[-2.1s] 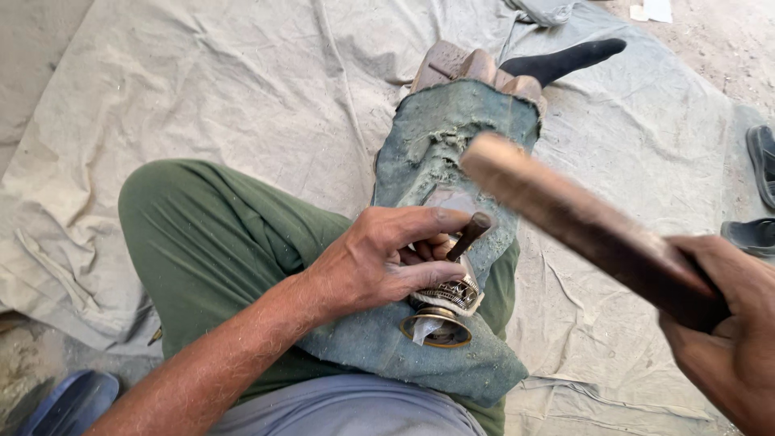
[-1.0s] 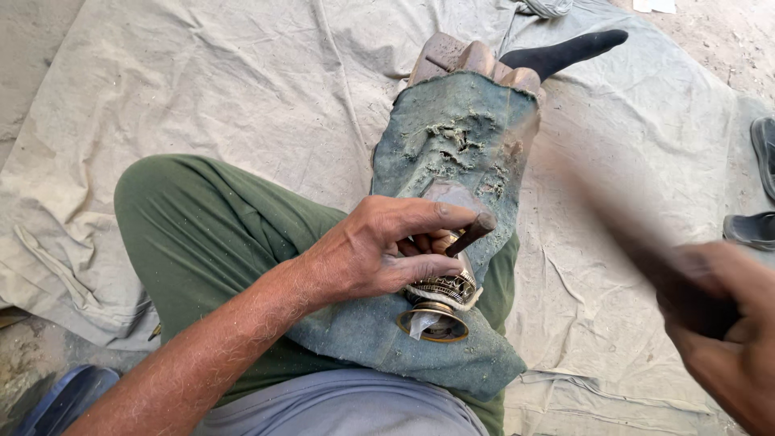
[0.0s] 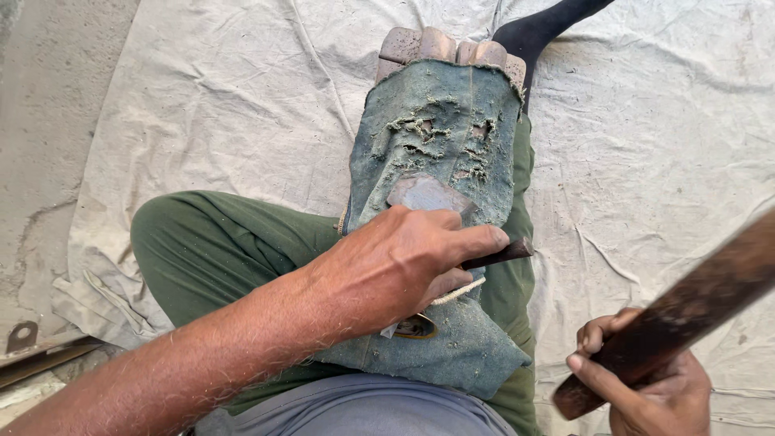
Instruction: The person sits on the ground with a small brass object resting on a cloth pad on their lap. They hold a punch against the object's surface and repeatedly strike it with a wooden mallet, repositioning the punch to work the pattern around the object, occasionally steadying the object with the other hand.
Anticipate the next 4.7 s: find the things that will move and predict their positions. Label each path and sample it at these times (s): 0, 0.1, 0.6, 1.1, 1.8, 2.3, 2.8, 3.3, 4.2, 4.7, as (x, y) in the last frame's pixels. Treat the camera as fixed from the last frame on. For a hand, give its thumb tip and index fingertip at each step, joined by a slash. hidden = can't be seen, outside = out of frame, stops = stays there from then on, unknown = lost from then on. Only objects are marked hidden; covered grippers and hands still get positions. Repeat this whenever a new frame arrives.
dark wooden mallet stick: (672, 315) (679, 290) (673, 278) (690, 306) (636, 317) (601, 317) (644, 328) (678, 342) (664, 374) (562, 353)
dark steel punch: (494, 256) (491, 255) (492, 261) (498, 266) (506, 275) (510, 282) (515, 286) (514, 289) (527, 283) (499, 268)
left hand: (470, 285)/(503, 242) (470, 282)/(502, 240) (464, 285)/(506, 246) (464, 296)/(512, 251) (470, 304)/(522, 260) (474, 308)/(528, 268) (471, 311)/(531, 272) (472, 311)/(536, 275) (489, 307)/(555, 271) (468, 290)/(517, 266)
right hand: (578, 368)/(609, 330) (591, 343)/(614, 320) (612, 329)/(631, 304) (598, 339)/(617, 324) (587, 358)/(598, 336) (579, 361)/(594, 344) (591, 357)/(614, 342) (589, 354)/(610, 346) (564, 380)/(595, 367) (513, 392)/(527, 365)

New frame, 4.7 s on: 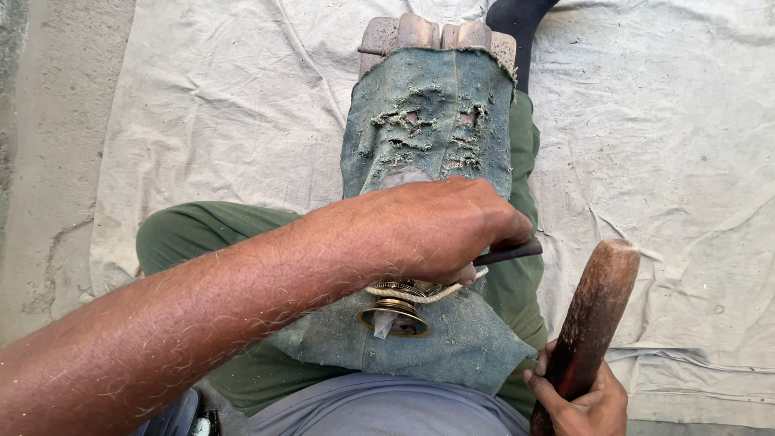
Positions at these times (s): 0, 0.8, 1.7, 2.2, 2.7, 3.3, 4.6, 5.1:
dark wooden mallet stick: (585, 337) (658, 322) (622, 277) (679, 316) (699, 238) (739, 234) (772, 213) (584, 146)
dark steel punch: (505, 253) (512, 263) (512, 252) (513, 255) (507, 234) (501, 228) (482, 217) (472, 212)
left hand: (474, 278)/(523, 250) (482, 282)/(536, 251) (484, 287)/(533, 238) (475, 289)/(529, 241) (477, 273)/(515, 224) (484, 271)/(517, 209) (471, 262)/(497, 197) (467, 262)/(486, 200)
right hand: (535, 379)/(548, 351) (578, 345)/(611, 324) (600, 334)/(613, 313) (618, 313)/(656, 296) (650, 281)/(672, 242) (693, 263)/(724, 216) (706, 242)/(738, 190) (679, 221)/(673, 163)

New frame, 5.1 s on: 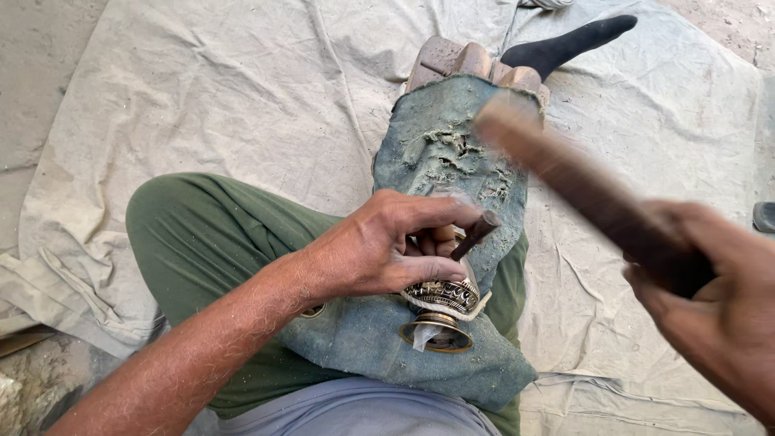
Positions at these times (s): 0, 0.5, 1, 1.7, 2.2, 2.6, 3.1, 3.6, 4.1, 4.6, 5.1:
dark wooden mallet stick: (593, 200) (573, 298) (520, 305) (520, 305) (520, 305) (600, 356) (531, 359) (577, 374) (552, 370) (581, 363) (602, 378)
dark steel punch: (473, 236) (385, 242) (428, 318) (368, 293) (371, 265) (499, 279) (489, 293) (490, 298) (493, 295) (495, 297) (490, 301)
small engraved brass vase: (441, 293) (441, 293) (449, 275) (447, 278) (440, 328) stops
left hand: (461, 282)/(488, 228) (399, 295)/(402, 245) (431, 344)/(439, 297) (391, 323)/(386, 303) (393, 306)/(391, 277) (473, 306)/(506, 269) (456, 288)/(491, 297) (472, 291)/(485, 300) (479, 289)/(503, 299) (488, 289)/(506, 297) (450, 298)/(510, 294)
right hand: (629, 273)/(633, 225) (546, 331)/(575, 314) (457, 349)/(467, 330) (439, 320)/(452, 311) (486, 366)/(510, 318) (496, 399)/(519, 343) (445, 416)/(462, 387) (462, 413)/(484, 382) (457, 424)/(478, 391) (479, 408)/(498, 378) (476, 410)/(500, 386)

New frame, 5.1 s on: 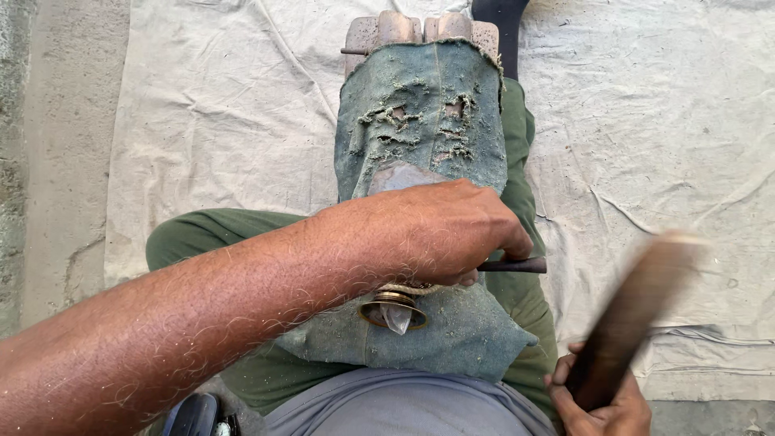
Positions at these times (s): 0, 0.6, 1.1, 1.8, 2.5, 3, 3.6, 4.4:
dark wooden mallet stick: (624, 327) (631, 310) (605, 285) (679, 287) (593, 306) (715, 205) (645, 160) (729, 110)
dark steel punch: (510, 265) (513, 250) (512, 242) (516, 242) (438, 190) (459, 190) (487, 205) (491, 201)
left hand: (465, 272)/(533, 253) (476, 271)/(544, 241) (471, 255)/(528, 235) (479, 272)/(546, 232) (439, 232)/(453, 170) (473, 234)/(458, 181) (482, 241)/(480, 177) (487, 247)/(492, 179)
right hand: (554, 383)/(575, 354) (569, 370)/(590, 337) (580, 352)/(596, 323) (598, 345)/(620, 312) (565, 350)/(578, 324) (664, 305)/(688, 265) outside (770, 229)/outside

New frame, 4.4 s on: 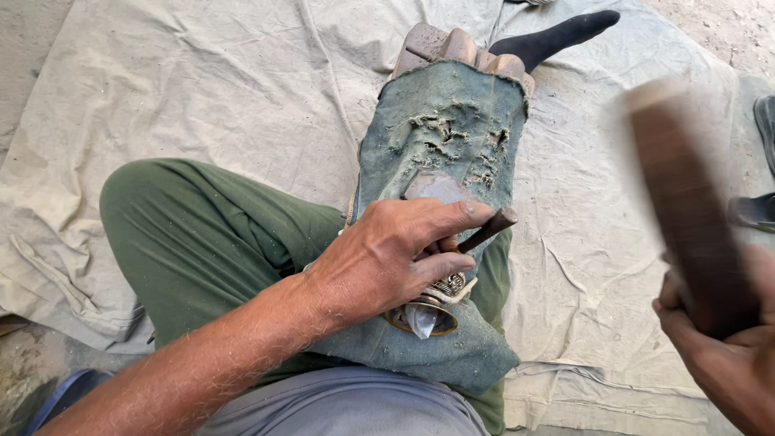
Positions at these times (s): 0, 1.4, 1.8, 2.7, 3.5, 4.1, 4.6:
dark wooden mallet stick: (688, 212) (674, 296) (755, 319) (753, 227) (618, 187) (638, 252) (678, 249)
dark steel punch: (486, 231) (514, 259) (521, 262) (461, 223) (477, 237) (492, 239) (502, 238)
left hand: (471, 271)/(493, 212) (484, 295)/(525, 240) (488, 297)/(529, 246) (465, 270)/(469, 215) (467, 279)/(480, 219) (478, 281)/(494, 222) (484, 282)/(513, 220)
right hand: (657, 304)/(678, 258) (671, 361)/(680, 327) (660, 351)/(680, 335) (677, 317)/(681, 299) (645, 281)/(649, 231) (680, 298)/(692, 253) (700, 323)/(709, 285)

